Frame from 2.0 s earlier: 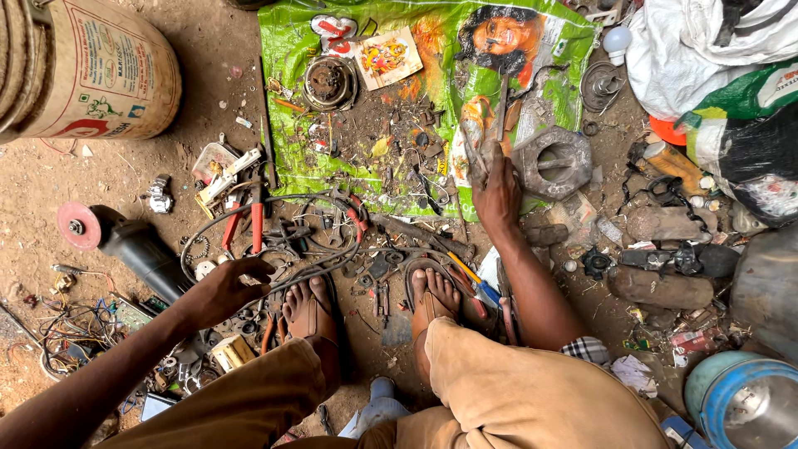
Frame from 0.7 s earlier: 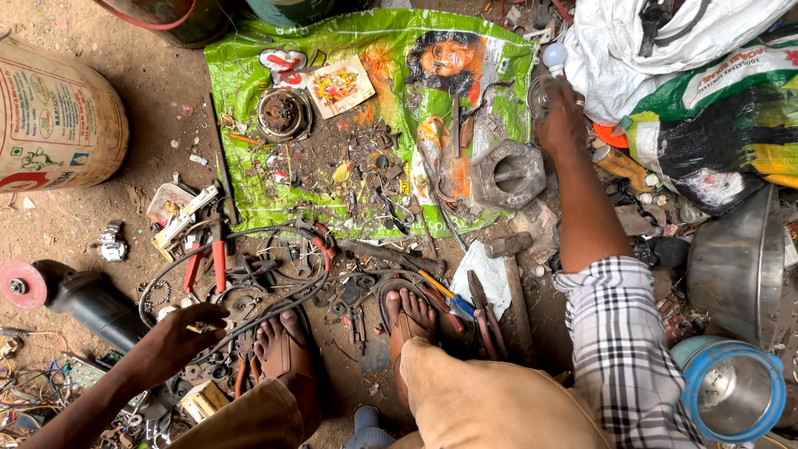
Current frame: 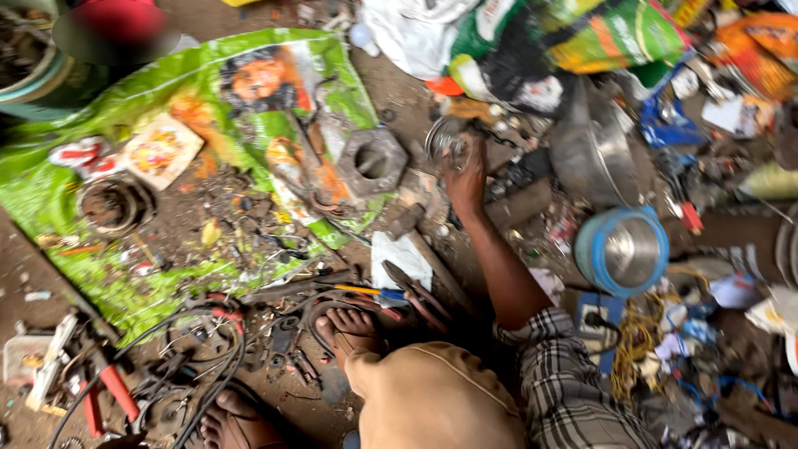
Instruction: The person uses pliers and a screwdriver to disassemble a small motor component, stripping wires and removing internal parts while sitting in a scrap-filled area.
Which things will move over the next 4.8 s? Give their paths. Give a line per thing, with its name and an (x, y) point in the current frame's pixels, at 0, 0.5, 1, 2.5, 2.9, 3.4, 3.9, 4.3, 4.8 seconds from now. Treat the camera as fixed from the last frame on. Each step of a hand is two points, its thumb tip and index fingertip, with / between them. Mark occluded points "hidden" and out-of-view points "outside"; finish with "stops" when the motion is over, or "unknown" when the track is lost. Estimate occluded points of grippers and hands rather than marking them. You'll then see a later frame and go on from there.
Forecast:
round metal cover: (446, 141) (612, 222) (564, 140) hidden hidden hidden hidden hidden hidden
curved metal scrap piece: (318, 96) (318, 96) (318, 96) (318, 96) (297, 96) (289, 176) (260, 219) (279, 197) hidden
left hand: (174, 432)/(174, 419) (191, 395)/(189, 384) (149, 415)/(147, 395) (159, 432)/(163, 419) (154, 433)/(155, 418) (152, 437)/(155, 416) (150, 440)/(150, 417) stops
right hand: (446, 153)/(462, 139) (605, 217)/(613, 211) (555, 140)/(558, 130) (309, 180)/(303, 177) (322, 116)/(298, 107) (289, 174)/(285, 169) (265, 226)/(259, 216) (280, 201)/(280, 195) (285, 245)/(280, 247)

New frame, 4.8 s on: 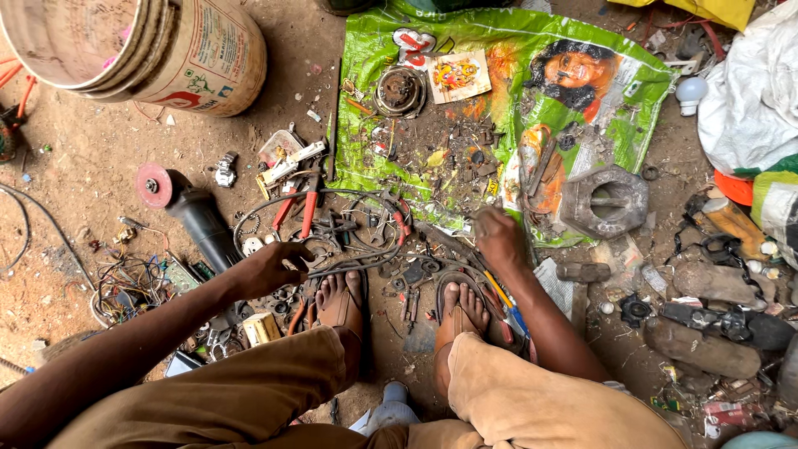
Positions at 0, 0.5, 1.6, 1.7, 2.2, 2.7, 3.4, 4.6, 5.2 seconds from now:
left hand: (303, 278)/(310, 261) (303, 279)/(308, 263) (302, 276)/(307, 262) (304, 276)/(308, 263) (305, 275)/(308, 262) (305, 281)/(310, 269) (317, 237)/(321, 236) (84, 79)/(14, 43) (297, 230)/(301, 205)
right hand: (480, 221)/(476, 219) (686, 129)/(697, 115) (493, 155)/(499, 130) (492, 154)/(498, 133) (473, 165)/(474, 148) (395, 130)/(388, 125) (338, 226)/(335, 217) (383, 248)/(376, 228) (406, 260)/(401, 244)

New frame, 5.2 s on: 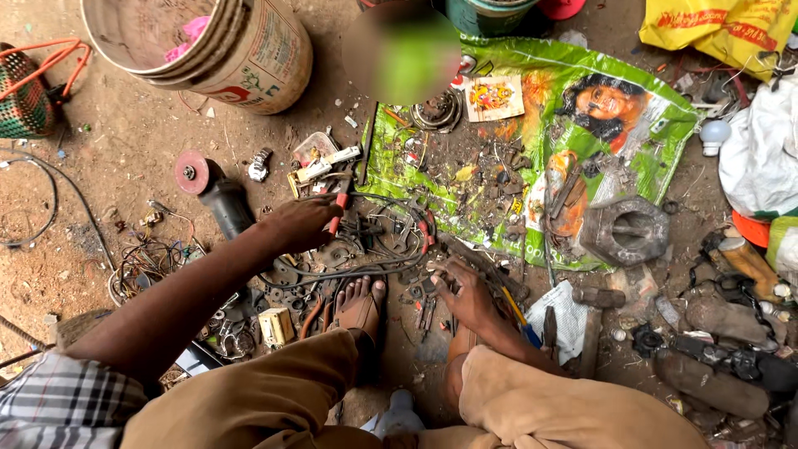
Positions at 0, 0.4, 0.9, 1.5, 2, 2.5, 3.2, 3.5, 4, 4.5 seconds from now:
left hand: (335, 237)/(340, 214) (254, 210)/(262, 188) (286, 248)/(296, 229) (307, 289)/(309, 275) (296, 282)/(299, 267) (297, 283)/(300, 269) (308, 283)/(309, 272) (379, 266)/(379, 263) (375, 230)/(374, 232) (204, 51)/(202, 47)
right hand: (436, 279)/(433, 264) (487, 216)/(486, 209) (476, 219)/(477, 215) (530, 237)/(528, 226) (514, 248)/(514, 231) (500, 247)/(501, 240) (493, 237)/(499, 231) (435, 256)/(440, 246) (408, 275)/(411, 257) (422, 283)/(423, 267)

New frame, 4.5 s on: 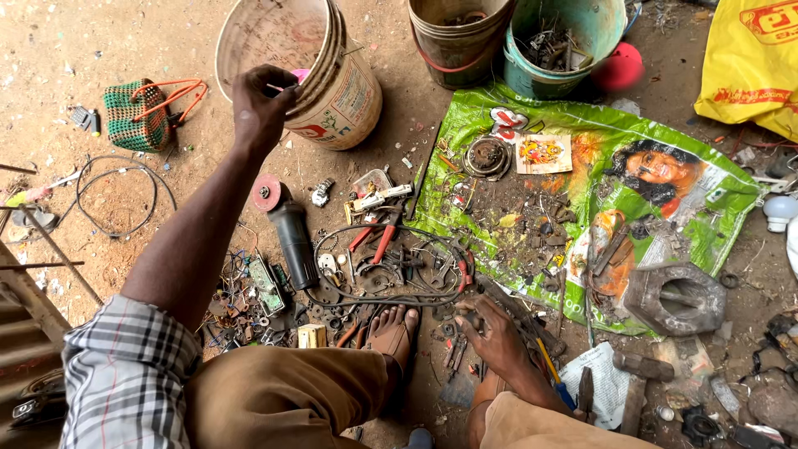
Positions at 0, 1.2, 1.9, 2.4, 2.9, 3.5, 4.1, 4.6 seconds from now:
left hand: (299, 90)/(298, 86) (465, 97)/(452, 87) (350, 273)/(345, 270) (343, 277)/(338, 275) (344, 278)/(337, 275) (341, 277)/(335, 276) (344, 278)/(338, 277) (338, 282)/(333, 281)
right hand: (459, 322)/(462, 306) (468, 337)/(469, 326) (560, 263)/(563, 254) (524, 236)/(521, 224) (522, 273)/(526, 261) (540, 250)/(545, 236) (546, 253)/(554, 244) (542, 244)/(542, 236)

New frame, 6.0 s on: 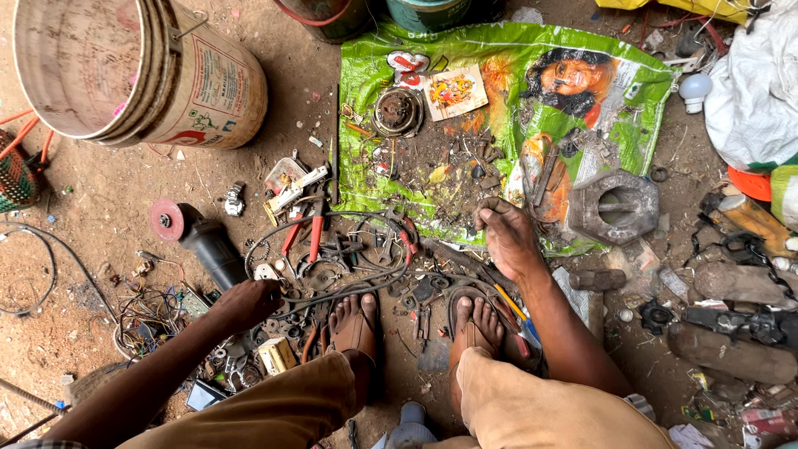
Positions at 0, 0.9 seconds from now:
right hand: (480, 216)/(477, 214) (469, 158)/(465, 156)

